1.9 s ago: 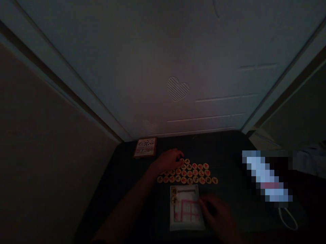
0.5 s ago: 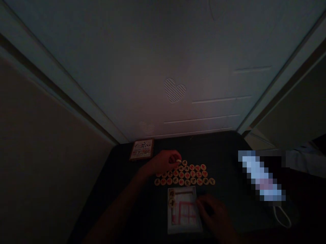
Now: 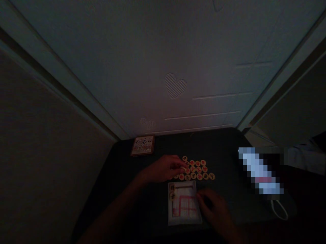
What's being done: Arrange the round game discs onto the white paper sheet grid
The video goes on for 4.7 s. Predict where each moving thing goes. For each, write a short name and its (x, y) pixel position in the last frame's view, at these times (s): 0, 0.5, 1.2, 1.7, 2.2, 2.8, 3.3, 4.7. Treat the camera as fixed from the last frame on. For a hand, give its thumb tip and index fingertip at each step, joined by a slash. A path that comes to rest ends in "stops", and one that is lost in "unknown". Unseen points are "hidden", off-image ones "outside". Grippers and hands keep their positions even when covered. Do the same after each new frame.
round wooden chess disc: (183, 168) (180, 187) hidden hidden hidden (177, 191) (179, 188) (179, 187)
left hand: (185, 172)/(188, 170) (179, 190)/(181, 188) (178, 190)/(180, 188) (176, 195)/(180, 188) (175, 198)/(179, 189) (176, 196)/(179, 187) (178, 190)/(179, 188) (165, 189)/(162, 184)

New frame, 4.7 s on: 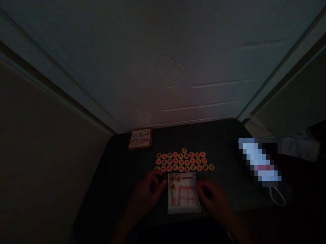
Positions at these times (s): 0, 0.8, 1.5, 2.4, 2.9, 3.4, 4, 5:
left hand: (164, 181)/(161, 177) (170, 184)/(167, 188) (171, 185)/(167, 190) (154, 173)/(154, 169) (157, 174)/(157, 169) stops

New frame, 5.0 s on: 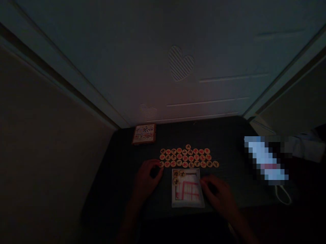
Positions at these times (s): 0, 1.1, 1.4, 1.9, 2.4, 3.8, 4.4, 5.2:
left hand: (161, 168)/(160, 166) (160, 168)/(159, 166) (160, 169)/(160, 166) (180, 183)/(174, 178) (177, 181)/(175, 178) (189, 147)/(189, 146) (188, 146)/(189, 145) (170, 148)/(171, 147)

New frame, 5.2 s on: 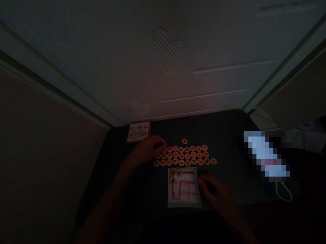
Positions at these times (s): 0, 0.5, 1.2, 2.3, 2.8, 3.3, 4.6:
round wooden chess disc: (207, 161) (207, 161) (207, 162) (206, 174) (200, 182) (185, 193) (179, 189)
left hand: (165, 146)/(167, 146) (154, 167)/(153, 163) (156, 169)/(156, 165) (154, 168)/(155, 166) (155, 171)/(155, 169) (182, 192)/(185, 191) (169, 194)/(173, 188)
right hand: (200, 183)/(197, 184) (209, 178)/(206, 174) (209, 168)/(207, 163) (209, 180)/(206, 174) (201, 187)/(198, 178) (187, 202)/(185, 199) (181, 193)/(175, 188)

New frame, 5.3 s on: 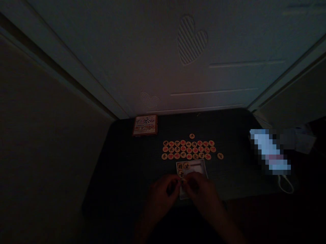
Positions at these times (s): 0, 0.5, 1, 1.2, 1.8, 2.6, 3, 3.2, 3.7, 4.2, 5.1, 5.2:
left hand: (177, 185)/(180, 180) (178, 184)/(181, 181) (178, 184)/(180, 181) (178, 184)/(181, 181) (178, 185)/(180, 181) (178, 184)/(180, 181) (178, 184)/(180, 181) (178, 184)/(180, 181) (178, 183)/(180, 181) (177, 183)/(180, 181) (169, 172)/(170, 171) (167, 170)/(168, 169)
right hand: (186, 182)/(183, 181) (186, 182)/(184, 182) (187, 182)/(184, 183) (186, 185)/(182, 183) (187, 189)/(183, 184) (186, 188)/(183, 183) (188, 188)/(183, 178) (187, 187)/(183, 182) (191, 187)/(187, 183) (209, 175)/(207, 171) (212, 173)/(210, 171) (213, 173)/(211, 172)

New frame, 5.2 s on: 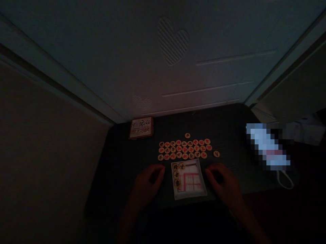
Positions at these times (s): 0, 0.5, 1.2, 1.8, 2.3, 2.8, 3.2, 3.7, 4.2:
round wooden chess disc: (161, 144) (161, 144) (161, 144) (158, 144) (152, 148) (183, 170) (186, 172) (195, 175) (189, 168)
left hand: (163, 171)/(164, 169) (161, 144)/(162, 142) (161, 144)/(162, 141) (159, 146)/(161, 143) (155, 149)/(153, 147) (183, 172)/(182, 169) (187, 176)/(187, 167) (184, 179)/(185, 177) (173, 174)/(173, 172)
right hand: (208, 172)/(207, 171) (210, 172)/(209, 172) (209, 171)/(208, 170) (209, 171)/(207, 170) (209, 171)/(207, 171) (209, 171)/(207, 170) (204, 180)/(200, 177) (199, 180)/(197, 175) (191, 169)/(191, 169)

